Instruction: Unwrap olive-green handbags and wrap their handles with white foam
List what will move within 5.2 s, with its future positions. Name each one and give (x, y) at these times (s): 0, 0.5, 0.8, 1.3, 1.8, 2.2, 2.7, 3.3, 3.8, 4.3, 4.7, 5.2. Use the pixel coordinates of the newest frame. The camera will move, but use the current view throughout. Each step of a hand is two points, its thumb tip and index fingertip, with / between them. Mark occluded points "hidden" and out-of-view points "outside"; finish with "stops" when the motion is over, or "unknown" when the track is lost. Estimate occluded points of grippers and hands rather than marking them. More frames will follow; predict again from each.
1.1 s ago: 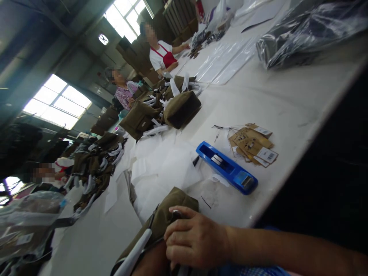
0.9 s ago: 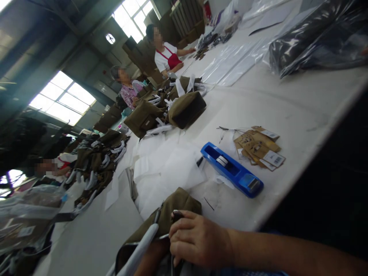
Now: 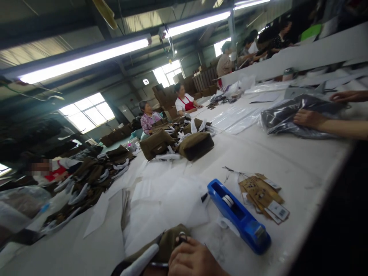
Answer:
olive-green handbag with foam-wrapped handles: (158, 259) outside outside outside outside outside outside outside outside outside outside outside
right hand: outside outside (187, 263)/(179, 255) (181, 259)/(189, 251) (187, 259)/(191, 249) (184, 256)/(188, 259) (186, 256)/(187, 251) (183, 258)/(185, 253) (202, 245)/(205, 237) (207, 237)/(212, 230) outside/(210, 241) outside/(172, 270)

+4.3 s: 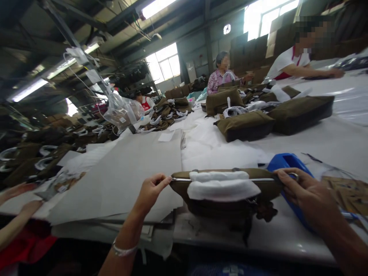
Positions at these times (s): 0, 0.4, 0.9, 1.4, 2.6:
olive-green handbag with foam-wrapped handles: (225, 196) (220, 192) (221, 195) (222, 197) (215, 190)
left hand: (172, 179)/(165, 189) (180, 194)/(171, 178) (199, 183)/(202, 176) (192, 164)/(193, 185) (213, 169)/(212, 147)
right hand: (276, 171)/(275, 174) (268, 196)/(282, 172) (242, 173)/(241, 167) (259, 164)/(252, 178) (236, 176)/(232, 164)

